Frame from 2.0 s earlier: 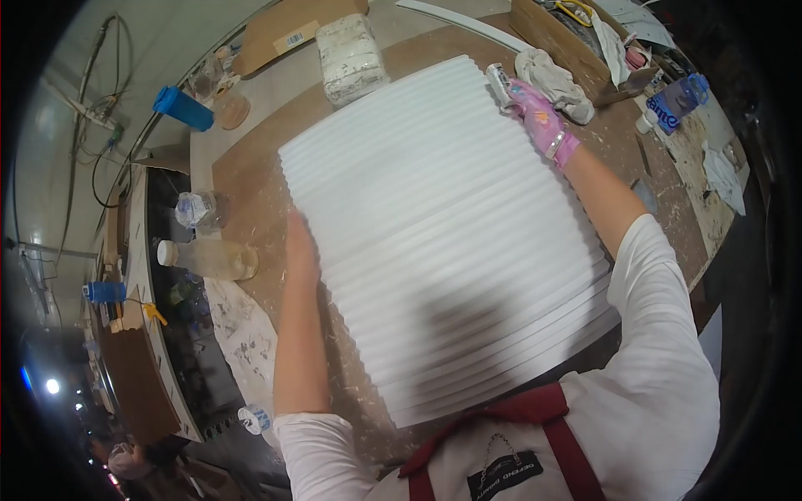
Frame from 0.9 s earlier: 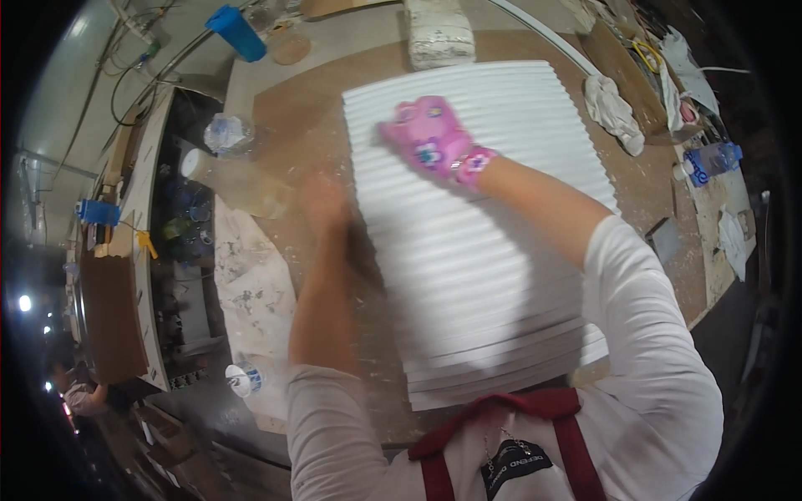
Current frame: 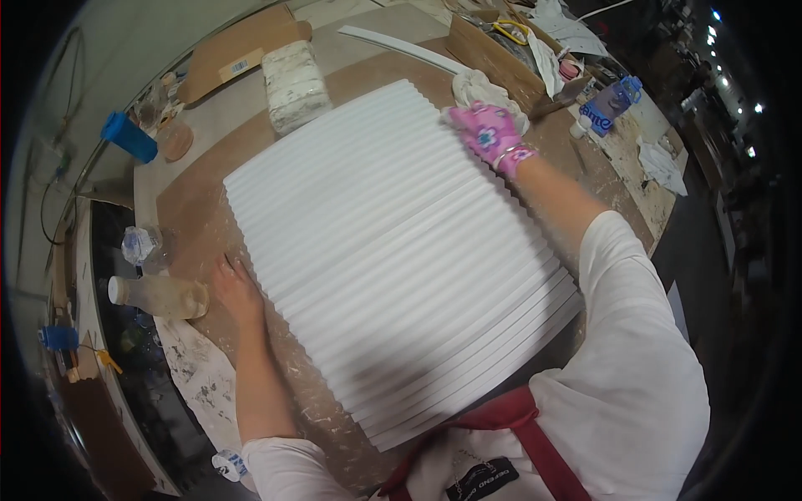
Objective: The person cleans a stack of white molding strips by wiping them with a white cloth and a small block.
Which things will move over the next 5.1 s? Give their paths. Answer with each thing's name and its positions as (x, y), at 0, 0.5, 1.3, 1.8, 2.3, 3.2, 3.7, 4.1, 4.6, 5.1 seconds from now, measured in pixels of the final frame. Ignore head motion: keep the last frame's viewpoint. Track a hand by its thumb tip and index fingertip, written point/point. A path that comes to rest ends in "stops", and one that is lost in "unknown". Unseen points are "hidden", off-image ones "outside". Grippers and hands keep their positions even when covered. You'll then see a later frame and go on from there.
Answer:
small white sanding block: (450, 118) (383, 127) (239, 209) (276, 213) (248, 220) (230, 204) (231, 163) (229, 174) (289, 139) (346, 111)
right hand: (453, 130)/(444, 116) (413, 143)/(390, 119) (245, 210)/(252, 203) (293, 210)/(293, 202) (273, 207)/(277, 200) (253, 199)/(247, 194) (246, 162)/(242, 158) (245, 160)/(236, 161) (287, 147)/(282, 145) (345, 116)/(353, 115)

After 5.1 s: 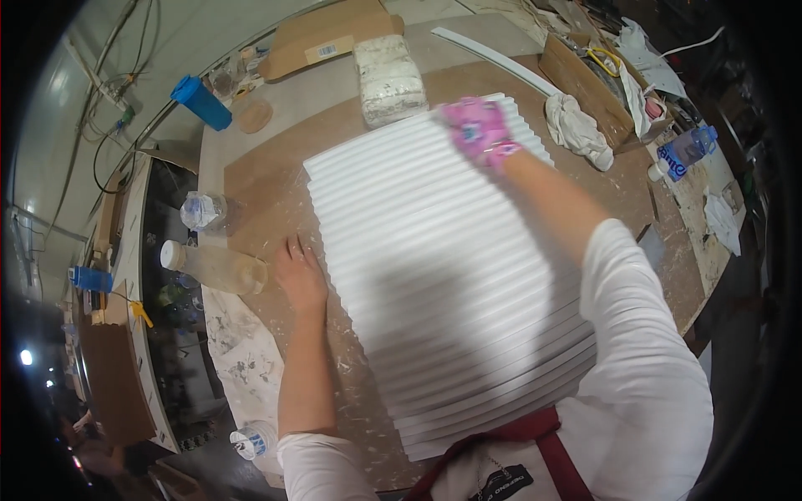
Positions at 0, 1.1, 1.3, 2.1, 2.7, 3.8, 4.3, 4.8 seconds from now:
small white sanding block: (440, 115) (371, 128) (326, 151) (486, 82) (321, 151) (502, 93) (483, 105) (512, 104)
left hand: (306, 250)/(293, 236) (277, 181)/(296, 180) (286, 179)/(307, 177) (295, 176)/(295, 174) (301, 177)/(297, 173) (297, 179)/(296, 174) (298, 178)/(296, 174) (302, 217)/(300, 206)
right hand: (439, 121)/(446, 121) (391, 136)/(386, 115) (345, 155)/(344, 145) (494, 83)/(490, 76) (348, 159)/(338, 150) (501, 104)/(504, 97) (479, 110)/(486, 118) (517, 111)/(511, 100)

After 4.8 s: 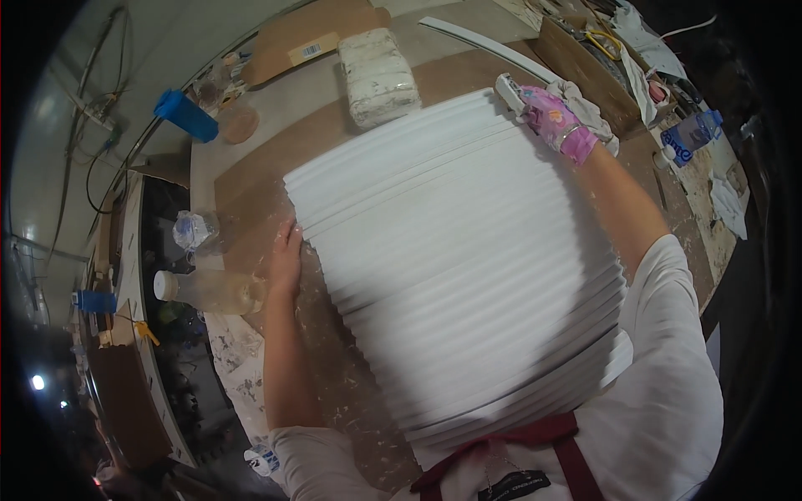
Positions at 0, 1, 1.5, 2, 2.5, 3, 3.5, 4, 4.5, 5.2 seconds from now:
small white sanding block: (510, 94) (446, 103) (332, 181) (303, 217) (364, 182) (317, 205) (376, 170) (429, 122) (490, 88) (582, 150)
left hand: (297, 228)/(294, 216) (301, 231)/(297, 217) (321, 233)/(305, 213) (320, 231)/(296, 206) (316, 233)/(294, 208) (310, 236)/(287, 212) (309, 237)/(282, 211) (308, 238)/(286, 211) (303, 243)/(285, 216) (306, 223)/(296, 200)
right hand: (516, 101)/(509, 90) (460, 122)/(456, 99) (345, 194)/(328, 182) (330, 218)/(330, 214) (380, 190)/(372, 184) (342, 198)/(337, 191) (404, 162)/(398, 156) (442, 142)/(434, 140) (504, 104)/(501, 93) (587, 156)/(584, 137)

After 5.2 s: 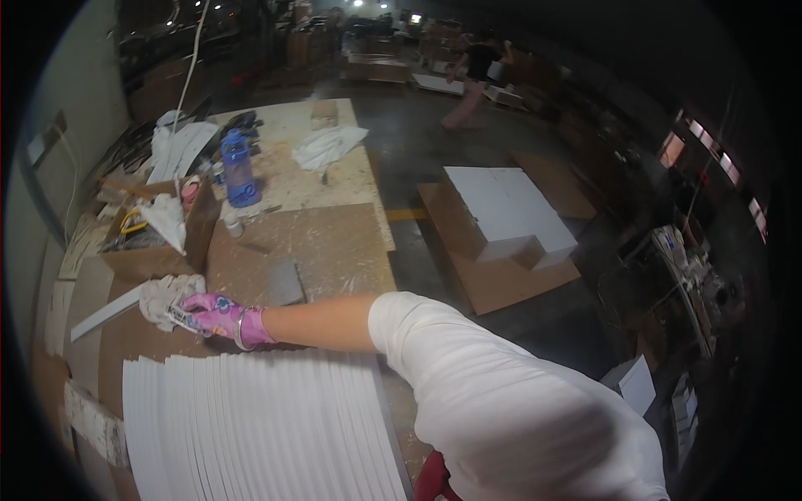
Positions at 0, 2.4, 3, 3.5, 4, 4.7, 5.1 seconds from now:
small white sanding block: (186, 319) (157, 428) (139, 326) (160, 327) (160, 328) (167, 315) (192, 488)
right hand: (190, 320)/(179, 310) (161, 427)/(158, 425) (145, 324)/(142, 321) (164, 317)/(160, 320) (163, 318)/(159, 324) (171, 312)/(169, 312) (204, 480)/(186, 474)

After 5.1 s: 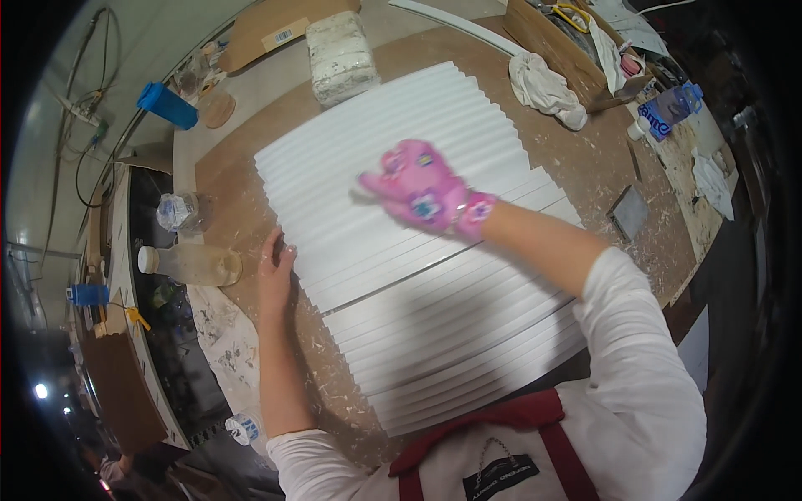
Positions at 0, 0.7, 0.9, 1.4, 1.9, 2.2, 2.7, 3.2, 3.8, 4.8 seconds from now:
small white sanding block: (365, 189) (512, 102) (337, 158) (419, 103) (389, 125) (274, 184) (271, 183) (257, 184) (380, 118) (416, 109)
left hand: (290, 248)/(280, 230) (293, 247)/(284, 229) (292, 248)/(281, 229) (268, 218)/(268, 207) (277, 202)/(280, 201) (279, 201)/(281, 199) (279, 202)/(277, 199) (281, 201)/(279, 193) (279, 203)/(278, 196) (272, 207)/(272, 201)
right hand: (389, 200)/(379, 176) (512, 104)/(510, 92) (373, 166)/(357, 153) (436, 110)/(432, 100) (386, 120)/(396, 126) (294, 179)/(295, 170) (283, 180)/(292, 178) (262, 178)/(275, 178) (385, 108)/(387, 118) (412, 113)/(421, 115)

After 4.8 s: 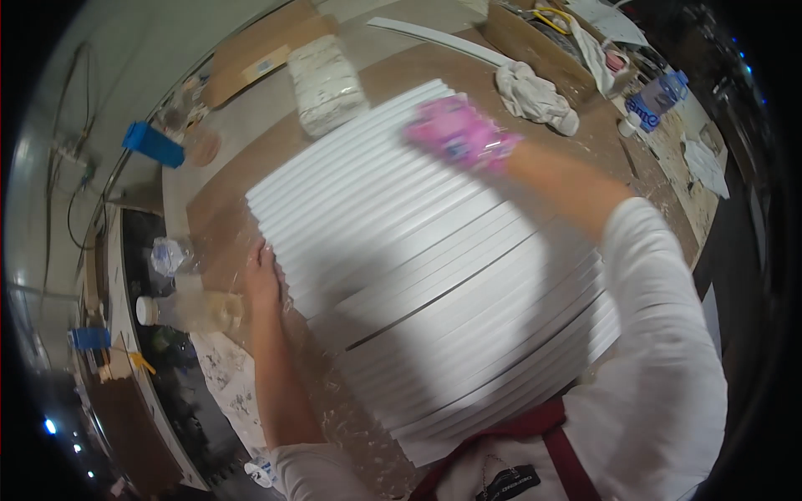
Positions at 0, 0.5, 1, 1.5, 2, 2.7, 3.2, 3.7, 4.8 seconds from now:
small white sanding block: (409, 133) (271, 213) (450, 104) (436, 88) (474, 72) (523, 104) (533, 135) (538, 155) (567, 174)
stack of white molding strips: (429, 266) (429, 266) (429, 266) (429, 266) (429, 266) (429, 266) (431, 272) (439, 268) (452, 290)
right hand: (405, 138)/(414, 138) (285, 219)/(288, 208) (476, 100)/(464, 96) (432, 97)/(424, 90) (458, 75)/(464, 71) (532, 113)/(527, 98) (549, 140)/(542, 128) (550, 163)/(538, 147) (582, 181)/(569, 170)

